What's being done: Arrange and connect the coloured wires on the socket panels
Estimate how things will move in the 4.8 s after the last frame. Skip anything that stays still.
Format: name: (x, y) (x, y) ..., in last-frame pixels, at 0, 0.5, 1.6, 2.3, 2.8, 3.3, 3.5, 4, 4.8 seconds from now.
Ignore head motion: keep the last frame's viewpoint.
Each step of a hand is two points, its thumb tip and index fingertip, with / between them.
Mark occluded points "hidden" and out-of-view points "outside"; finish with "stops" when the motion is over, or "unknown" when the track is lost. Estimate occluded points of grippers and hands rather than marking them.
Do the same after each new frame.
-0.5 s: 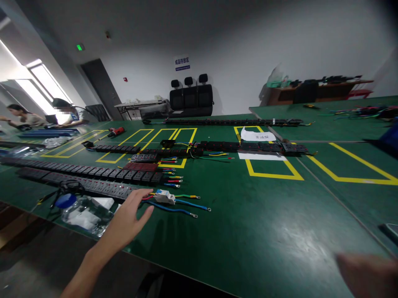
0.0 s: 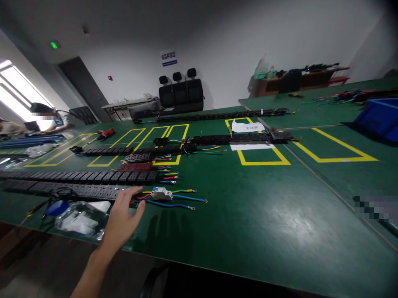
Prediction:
dark red socket panel with coloured wires: (135, 166) (135, 166) (135, 166) (136, 167) (139, 164) (167, 161) (187, 158) (194, 182) (189, 208)
left hand: (143, 200)/(142, 189) (145, 166)/(145, 162) (141, 182)/(151, 173) (145, 166)/(144, 162) (141, 172)/(148, 164) unknown

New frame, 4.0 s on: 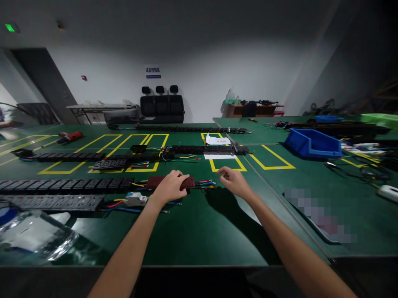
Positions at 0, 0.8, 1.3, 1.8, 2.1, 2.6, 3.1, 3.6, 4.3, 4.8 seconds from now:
dark red socket panel with coloured wires: (170, 183) (162, 213) (165, 213) (171, 183) (171, 173) (175, 165) (178, 162) (174, 161) stops
left hand: (184, 189)/(189, 175) (178, 199)/(189, 185) (190, 198)/(190, 186) (190, 188)/(193, 176) (192, 188)/(192, 177) (183, 190)/(190, 178) stops
right hand: (222, 177)/(218, 175) (216, 188)/(214, 187) (219, 186)/(218, 189) (215, 173)/(215, 175) (215, 178)/(213, 179) (219, 183)/(215, 181) (218, 186)/(213, 182) (216, 185)/(214, 181) (215, 181)/(215, 185) (217, 184)/(215, 185)

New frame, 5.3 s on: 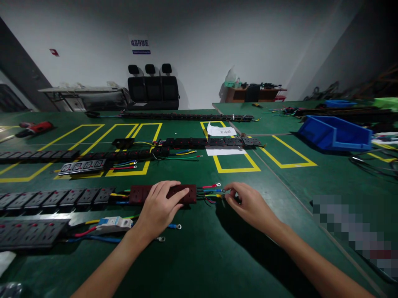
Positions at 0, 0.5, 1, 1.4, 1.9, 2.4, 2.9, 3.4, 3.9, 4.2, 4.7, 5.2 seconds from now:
left hand: (177, 202)/(188, 189) (178, 203)/(188, 190) (178, 199)/(188, 187) (178, 197)/(187, 186) (175, 199)/(183, 177) (174, 196)/(181, 180) (172, 196)/(180, 180) (172, 197)/(180, 182) (174, 200)/(182, 187) (176, 203)/(184, 188) (182, 206)/(185, 188) (183, 206)/(186, 189)
right hand: (227, 194)/(224, 193) (227, 196)/(224, 194) (230, 192)/(227, 186) (231, 190)/(229, 184) (228, 189)/(228, 187) (230, 187)/(231, 181) (228, 188)/(228, 185) (229, 189)/(228, 187) (228, 193)/(225, 189) (228, 196)/(223, 195) (228, 195)/(225, 194) (228, 199)/(224, 197)

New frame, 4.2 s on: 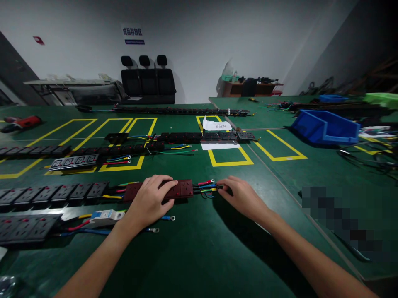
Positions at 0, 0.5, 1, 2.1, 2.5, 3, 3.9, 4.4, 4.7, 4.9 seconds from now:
left hand: (170, 197)/(177, 182) (176, 199)/(179, 182) stops

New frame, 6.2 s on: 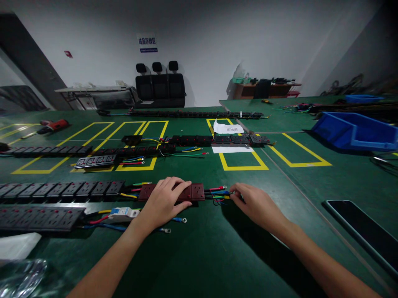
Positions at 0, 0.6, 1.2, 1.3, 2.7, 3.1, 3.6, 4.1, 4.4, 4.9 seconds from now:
dark red socket panel with coloured wires: (172, 193) (172, 193) (172, 193) (172, 193) (171, 193) (171, 192) (171, 193) (168, 186) stops
left hand: (189, 203)/(191, 183) (189, 203)/(191, 183) (189, 203)/(190, 184) (188, 203)/(190, 184) (188, 203)/(190, 185) (188, 203)/(190, 185) (186, 203)/(190, 186) (182, 194)/(187, 179) stops
right hand: (234, 195)/(230, 196) (233, 195)/(230, 196) (233, 195)/(230, 196) (233, 195)/(230, 197) (233, 195)/(230, 196) (232, 195)/(230, 196) (235, 191)/(232, 187) (233, 191)/(229, 187) (232, 189)/(231, 187) (233, 190)/(230, 178)

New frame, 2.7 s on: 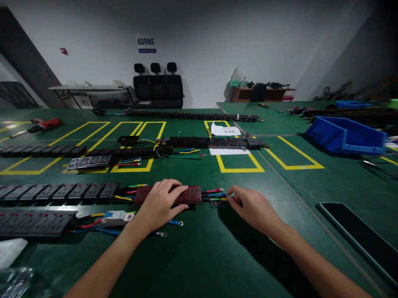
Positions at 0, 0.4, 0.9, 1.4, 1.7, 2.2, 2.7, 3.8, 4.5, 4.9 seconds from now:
dark red socket panel with coloured wires: (168, 195) (168, 195) (167, 196) (165, 188) (165, 188) (165, 188) (159, 189) stops
left hand: (185, 205)/(187, 187) (184, 205)/(187, 187) (183, 206)/(187, 189) (178, 196)/(184, 181) (178, 196)/(183, 181) (177, 195)/(185, 179) (174, 198)/(182, 181) (186, 196)/(186, 183) stops
right hand: (230, 197)/(227, 198) (229, 198)/(227, 198) (232, 194)/(229, 189) (230, 194)/(227, 189) (229, 191)/(228, 189) (230, 193)/(227, 180) (225, 199)/(222, 194) (220, 194)/(218, 191) (223, 193)/(220, 193) (225, 199)/(214, 195)

